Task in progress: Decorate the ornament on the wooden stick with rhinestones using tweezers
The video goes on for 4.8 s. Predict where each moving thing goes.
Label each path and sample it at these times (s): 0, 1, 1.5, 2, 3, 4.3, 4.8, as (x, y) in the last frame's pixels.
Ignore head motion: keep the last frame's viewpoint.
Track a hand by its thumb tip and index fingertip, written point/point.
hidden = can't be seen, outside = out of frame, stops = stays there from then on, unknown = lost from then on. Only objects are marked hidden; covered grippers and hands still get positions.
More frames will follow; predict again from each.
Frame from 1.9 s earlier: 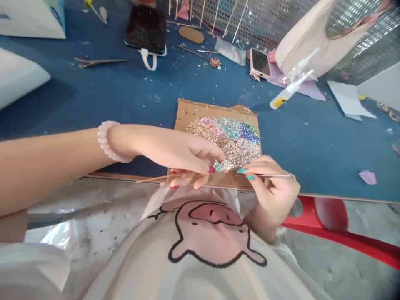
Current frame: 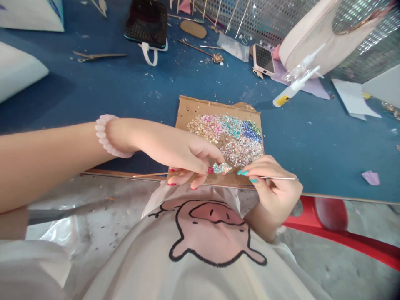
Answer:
long metal tweezers: (267, 177) (273, 175) (280, 174) (281, 176) (273, 188) (269, 193) (269, 193)
left hand: (205, 180)/(218, 181) (204, 175)/(217, 182) (208, 179)/(213, 181) (208, 167)/(224, 176) (205, 173)/(214, 182) (199, 178)/(202, 181) (198, 176)/(199, 179)
right hand: (247, 172)/(243, 178) (251, 168)/(247, 175) (264, 168)/(254, 172) (264, 173)/(254, 174) (250, 179)/(239, 176) (240, 181)/(241, 184) (244, 183)/(240, 183)

